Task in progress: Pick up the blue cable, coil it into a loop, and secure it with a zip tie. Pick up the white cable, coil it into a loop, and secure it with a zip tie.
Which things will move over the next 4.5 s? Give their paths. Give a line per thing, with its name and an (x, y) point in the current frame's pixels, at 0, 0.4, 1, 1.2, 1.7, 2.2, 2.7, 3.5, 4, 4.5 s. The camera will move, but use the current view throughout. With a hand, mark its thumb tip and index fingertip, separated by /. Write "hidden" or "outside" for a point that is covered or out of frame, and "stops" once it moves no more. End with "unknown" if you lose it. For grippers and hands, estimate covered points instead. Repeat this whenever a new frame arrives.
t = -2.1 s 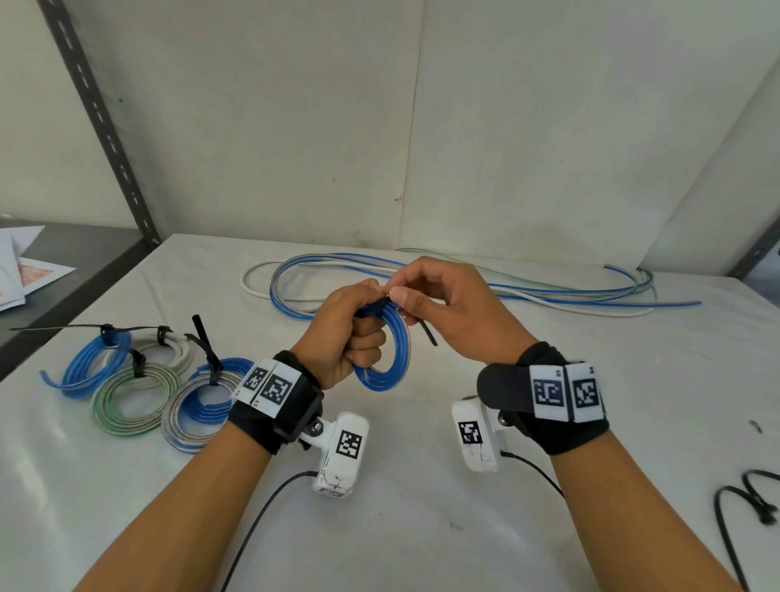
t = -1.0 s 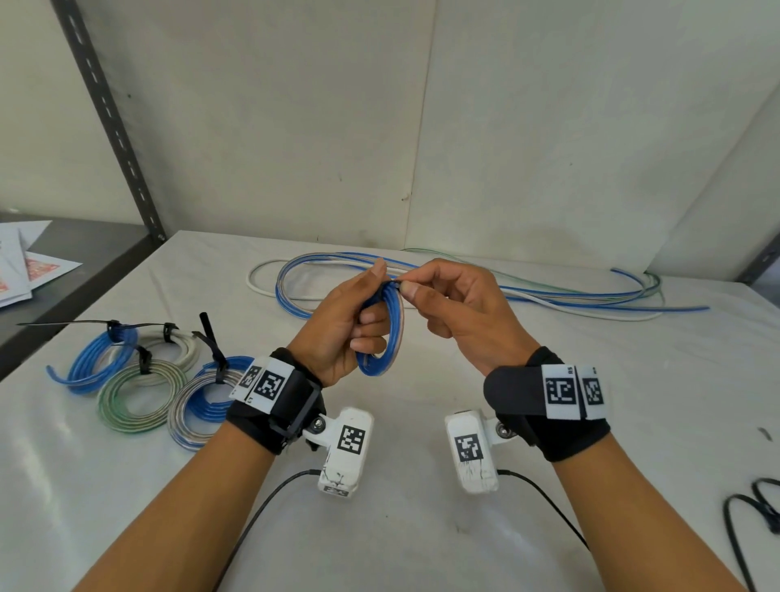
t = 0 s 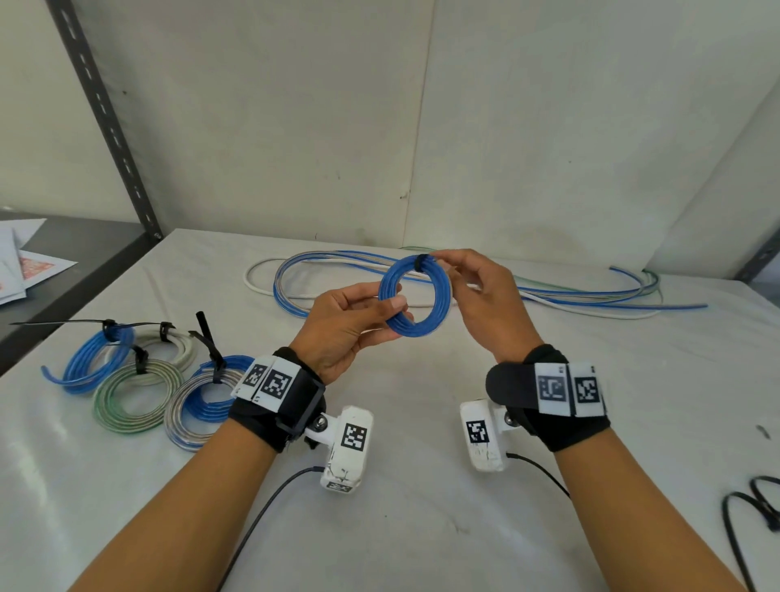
blue cable coil with black zip tie: (414, 295) (402, 277) (396, 279) (396, 280) (306, 308) (145, 390) outside (68, 496) stops
white cable: (546, 303) (546, 303) (546, 303) (546, 303) (546, 303) (546, 303) (546, 303) (546, 303) (360, 308) (431, 211)
left hand: (396, 301)/(399, 292) (386, 289)/(383, 276) (389, 294)/(384, 283) (393, 298)/(388, 287) (335, 293)/(348, 296) (194, 332)/(222, 328) (76, 425)/(95, 411) (204, 244)/(207, 252) (343, 275)/(341, 268) (389, 228)/(381, 248)
right hand: (444, 261)/(434, 260) (415, 293)/(414, 290) (412, 293)/(417, 278) (419, 287)/(421, 274) (326, 337)/(325, 312) (275, 317)/(269, 316) (151, 440)/(171, 413) (332, 304)/(342, 302) (398, 308)/(393, 305) (461, 216)/(455, 217)

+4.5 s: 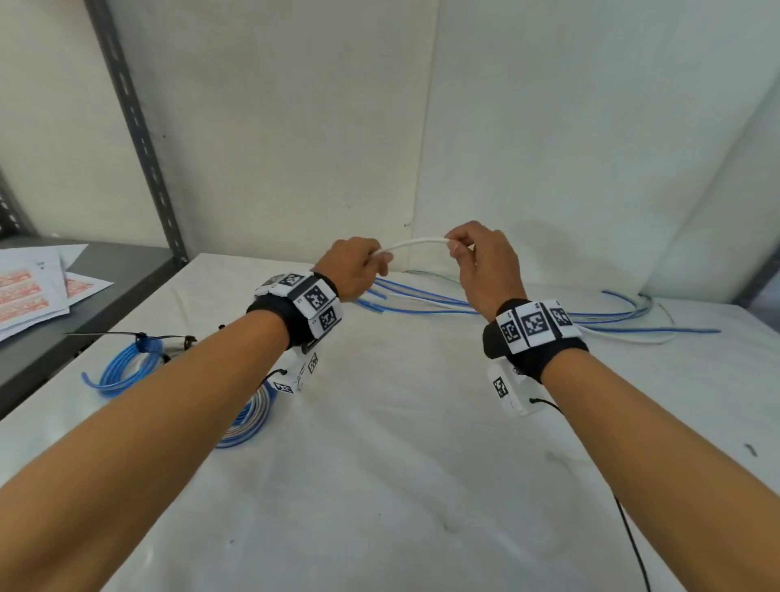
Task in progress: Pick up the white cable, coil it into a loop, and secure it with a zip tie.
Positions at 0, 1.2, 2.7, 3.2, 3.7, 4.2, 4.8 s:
white cable: (417, 240) (504, 54) (484, 295) (488, 271) (404, 188) (385, 239) (408, 245)
left hand: (389, 254)/(383, 272) (450, 229)/(443, 215) (391, 286)/(367, 291) (475, 255)/(470, 300) (301, 181)/(300, 203) (391, 248)/(389, 273) (399, 241)/(383, 272)
right hand: (454, 243)/(449, 245) (529, 156)/(521, 165) (551, 297)/(556, 287) (460, 272)/(458, 266) (484, 244)/(485, 255) (390, 282)/(410, 301) (426, 236)/(424, 259)

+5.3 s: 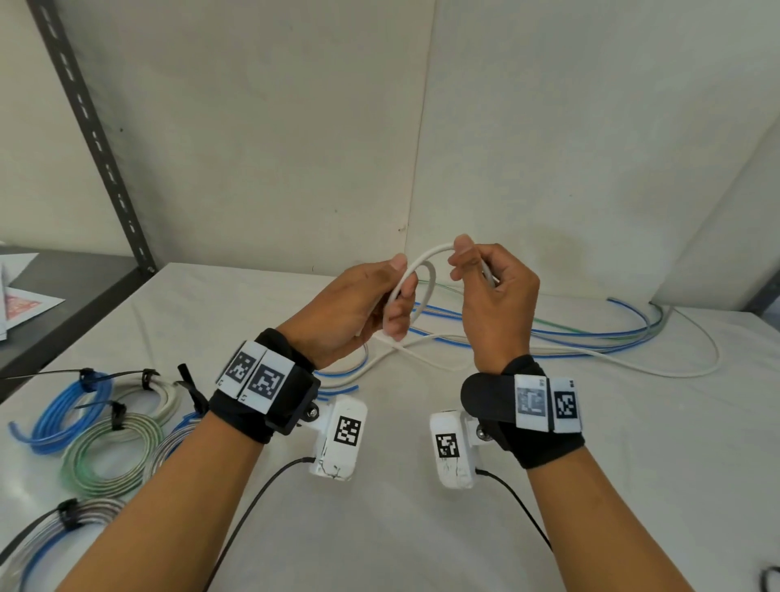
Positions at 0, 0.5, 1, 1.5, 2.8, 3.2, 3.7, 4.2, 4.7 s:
white cable: (420, 266) (399, 274) (404, 274) (352, 232) (404, 291) (405, 281) (290, 220) (289, 224) (413, 306)
left hand: (401, 258)/(402, 295) (385, 258)/(384, 279) (388, 238)/(373, 281) (310, 201)/(299, 231) (400, 258)/(384, 295) (402, 254)/(377, 296) (239, 190)/(235, 228) (236, 190)/(255, 216) (402, 254)/(385, 300)
right hand: (464, 239)/(452, 264) (442, 250)/(424, 279) (439, 247)/(422, 275) (456, 248)/(459, 262) (405, 263)/(415, 278) (417, 251)/(443, 294) (382, 307)/(381, 320) (405, 296)/(396, 312) (417, 251)/(421, 274)

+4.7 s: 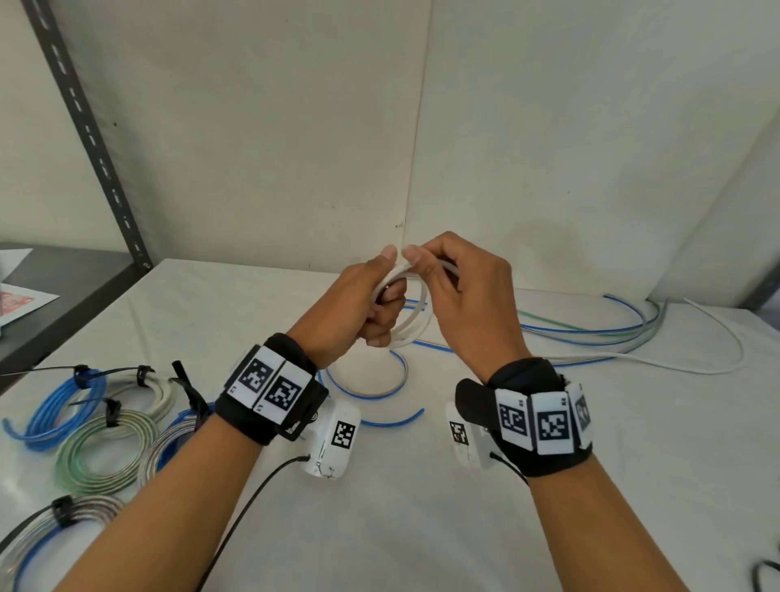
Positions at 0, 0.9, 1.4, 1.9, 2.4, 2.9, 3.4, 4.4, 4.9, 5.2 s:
white cable: (408, 303) (400, 302) (404, 291) (305, 228) (314, 232) (380, 291) (395, 289) (401, 294) (403, 283) (405, 284)
left hand: (398, 250)/(381, 296) (389, 248)/(369, 284) (384, 240)/(375, 286) (268, 193)/(262, 232) (287, 188)/(303, 217) (377, 242)/(361, 282) (381, 240)/(366, 276) (383, 244)/(373, 286) (380, 244)/(371, 291) (377, 240)/(364, 287)
right hand: (413, 247)/(417, 271) (422, 247)/(419, 292) (424, 251)/(422, 282) (439, 254)/(437, 265) (395, 271)/(399, 286) (374, 293)/(386, 277) (417, 245)/(412, 274) (439, 234)/(433, 256) (428, 245)/(409, 240) (425, 249)/(406, 242)

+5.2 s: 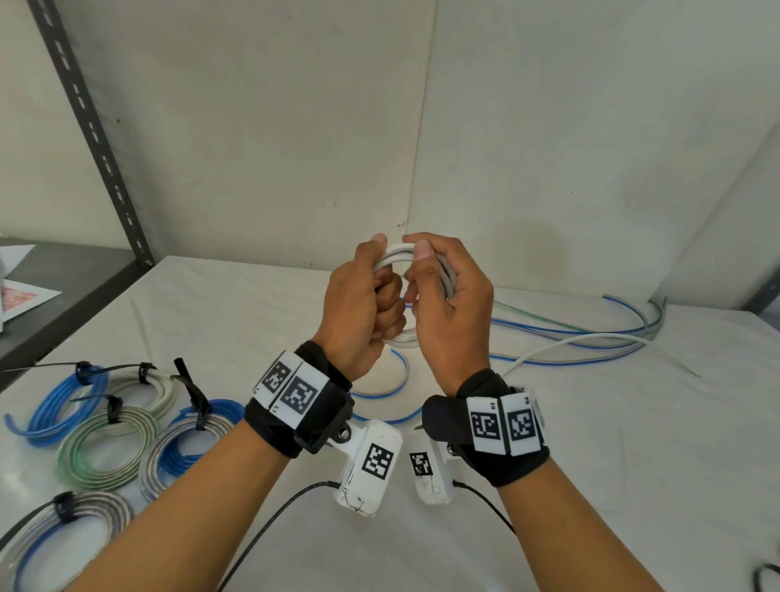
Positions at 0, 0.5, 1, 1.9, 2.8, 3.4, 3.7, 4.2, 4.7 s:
white cable: (407, 283) (285, 227) (371, 243) (406, 322) (388, 292) (385, 282) (413, 291) (307, 238) (346, 218)
left hand: (380, 238)/(366, 286) (239, 197)/(240, 236) (350, 217)/(368, 257) (404, 254)/(379, 302) (359, 237)/(355, 284) (360, 230)/(346, 274) (392, 233)/(384, 286) (258, 189)/(264, 229) (340, 190)/(360, 228)
right hand: (428, 248)/(409, 241) (433, 256)/(435, 252) (393, 273)/(396, 288) (400, 261)/(421, 284) (422, 237)/(421, 276) (423, 248)/(414, 241) (444, 243)/(440, 249) (453, 249)/(451, 250) (401, 265)/(407, 290)

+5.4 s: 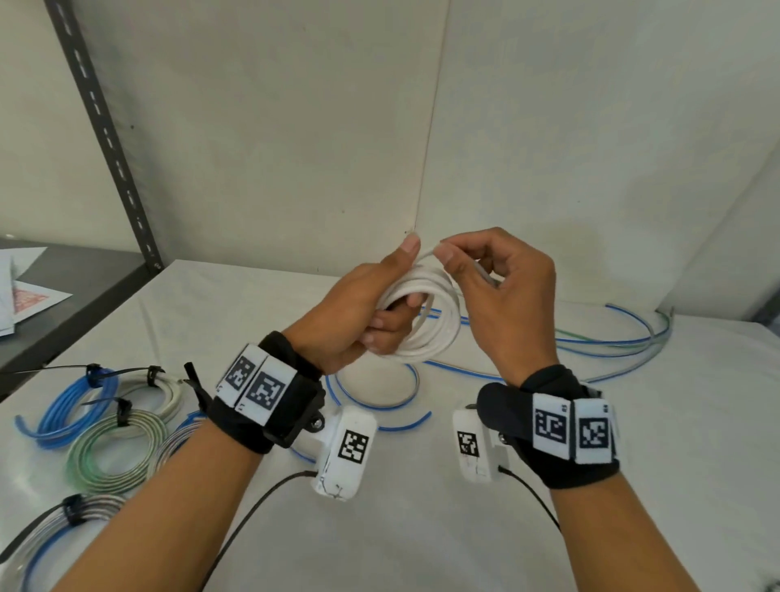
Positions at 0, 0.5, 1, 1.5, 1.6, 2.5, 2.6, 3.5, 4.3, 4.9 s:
white cable: (420, 312) (406, 286) (402, 311) (409, 306) (408, 307) (356, 272) (351, 266) (369, 247) (399, 337) (401, 344)
left hand: (415, 239)/(408, 302) (384, 220)/(392, 273) (368, 254)/(401, 291) (401, 231)/(404, 289) (401, 229)/(397, 293) (321, 218)/(310, 260) (306, 215)/(301, 258) (274, 183)/(333, 245) (376, 224)/(408, 293) (388, 247)/(404, 254)
right hand: (443, 245)/(447, 247) (435, 241)/(424, 229) (415, 264)/(416, 286) (413, 264)/(420, 276) (409, 265)/(420, 269) (422, 281)/(423, 292) (407, 293)/(412, 277) (382, 282)/(391, 284) (404, 266)/(390, 256) (410, 267)/(412, 292)

